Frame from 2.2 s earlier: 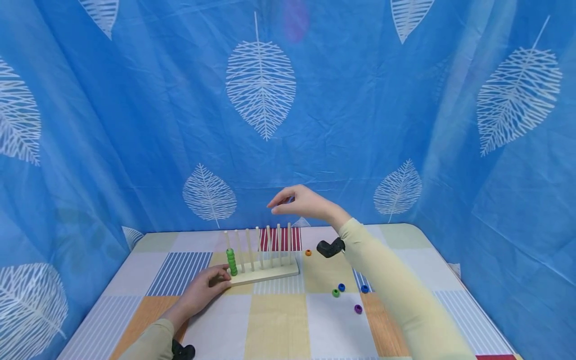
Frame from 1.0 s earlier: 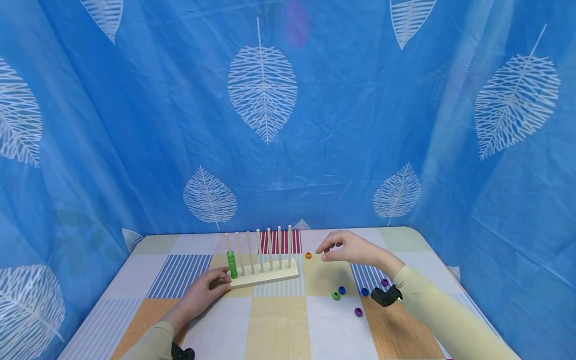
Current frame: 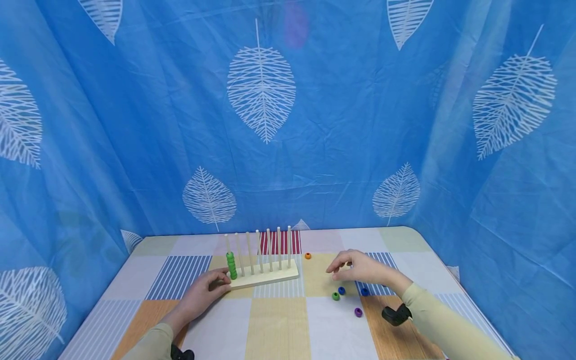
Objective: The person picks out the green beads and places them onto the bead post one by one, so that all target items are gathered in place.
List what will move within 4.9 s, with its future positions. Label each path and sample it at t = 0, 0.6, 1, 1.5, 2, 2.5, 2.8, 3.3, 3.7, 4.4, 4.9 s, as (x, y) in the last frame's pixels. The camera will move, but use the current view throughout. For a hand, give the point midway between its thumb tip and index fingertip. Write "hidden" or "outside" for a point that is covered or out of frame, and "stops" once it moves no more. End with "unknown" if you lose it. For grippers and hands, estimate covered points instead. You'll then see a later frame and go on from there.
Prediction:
green bead: (336, 296) (336, 296) (336, 296) (336, 296) (335, 295) (335, 296) (335, 296) (335, 296) (335, 296) (338, 280) (337, 262)
right hand: (333, 275) (336, 286) (337, 293) (337, 297) (337, 297) (337, 298) (337, 298) (337, 298) (337, 298) (340, 283) (340, 266)

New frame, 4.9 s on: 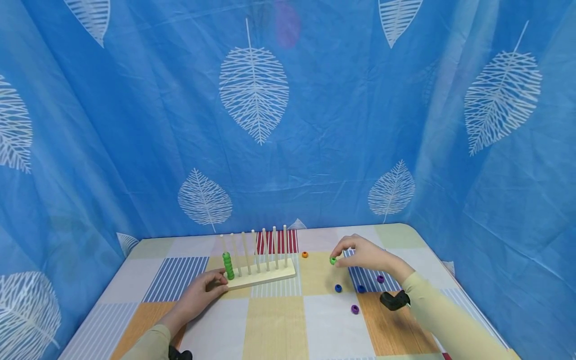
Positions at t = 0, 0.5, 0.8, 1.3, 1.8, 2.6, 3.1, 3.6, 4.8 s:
green bead: (333, 260) (331, 249) (328, 243) (317, 229) (301, 222) (281, 220) (269, 221) (256, 225) (240, 225)
right hand: (336, 263) (333, 251) (330, 245) (319, 232) (303, 224) (283, 222) (271, 224) (258, 227) (241, 227)

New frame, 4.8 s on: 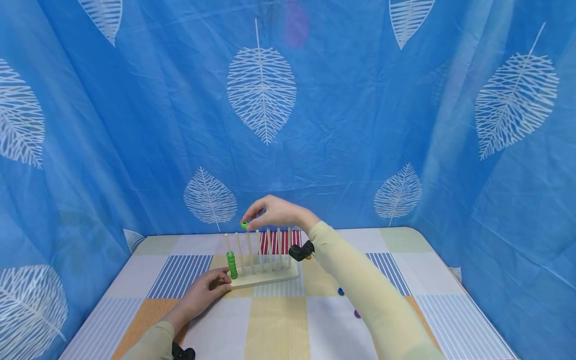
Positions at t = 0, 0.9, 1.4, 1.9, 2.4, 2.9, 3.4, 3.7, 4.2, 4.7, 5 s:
green bead: (245, 225) (235, 227) (233, 228) (230, 230) (226, 232) (224, 232) (225, 234) (226, 235) (225, 235) (226, 236) (229, 249)
right hand: (246, 227) (236, 228) (234, 229) (230, 230) (227, 232) stops

